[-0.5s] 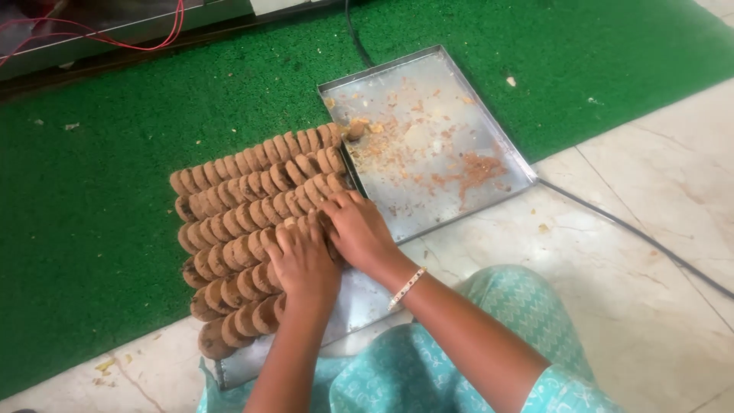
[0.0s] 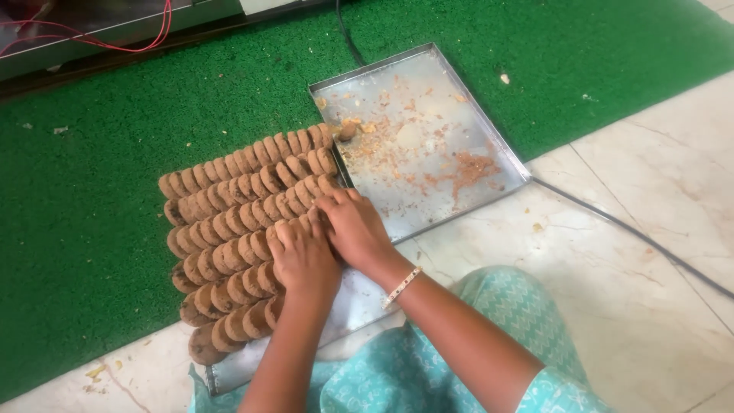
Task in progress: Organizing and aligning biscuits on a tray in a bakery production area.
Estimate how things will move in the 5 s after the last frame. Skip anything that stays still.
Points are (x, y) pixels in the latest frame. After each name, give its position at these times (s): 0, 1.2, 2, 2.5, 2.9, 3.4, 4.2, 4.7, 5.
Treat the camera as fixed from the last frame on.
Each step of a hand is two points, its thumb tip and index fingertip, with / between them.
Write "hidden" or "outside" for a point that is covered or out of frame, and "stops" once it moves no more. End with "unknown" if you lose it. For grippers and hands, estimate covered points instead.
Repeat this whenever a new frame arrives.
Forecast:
left hand: (326, 247)/(310, 208) (329, 263)/(272, 223) (284, 296)/(208, 281) (285, 298)/(207, 287) (281, 303)/(211, 288) (288, 306)/(212, 290) (315, 291)/(253, 264) (313, 284)/(278, 257) (349, 290)/(312, 251)
right hand: (332, 226)/(320, 203) (330, 220)/(322, 197) (292, 249)/(285, 221) (298, 258)/(291, 233) (301, 260)/(296, 235) (301, 264)/(295, 237) (303, 260)/(297, 232) (311, 258)/(303, 233) (315, 255)/(305, 234)

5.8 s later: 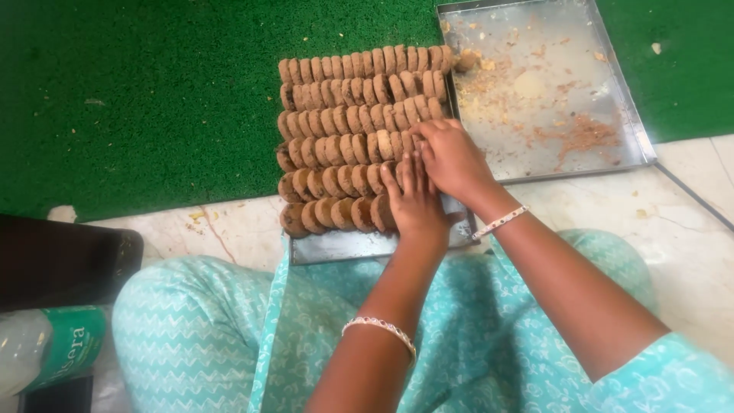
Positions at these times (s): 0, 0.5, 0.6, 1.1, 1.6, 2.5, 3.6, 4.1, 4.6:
round brown biscuit: (383, 213) (383, 213) (383, 213) (383, 213) (383, 213) (383, 213) hidden hidden (369, 222)
left hand: (461, 217)/(431, 157) (461, 210)/(444, 160) (464, 211)/(445, 160) (426, 220)/(385, 161) (371, 209)/(301, 181) (352, 233)/(318, 201) (358, 226)/(339, 192) (379, 229)/(366, 193) (365, 222)/(353, 193)
right hand: (425, 144)/(414, 133) (427, 149)/(415, 135) (426, 147)/(415, 133) (422, 144)/(413, 130) (399, 145)/(393, 131) (360, 205)/(358, 190) (368, 220)/(363, 200) (375, 225)/(364, 204) (389, 231)/(373, 197)

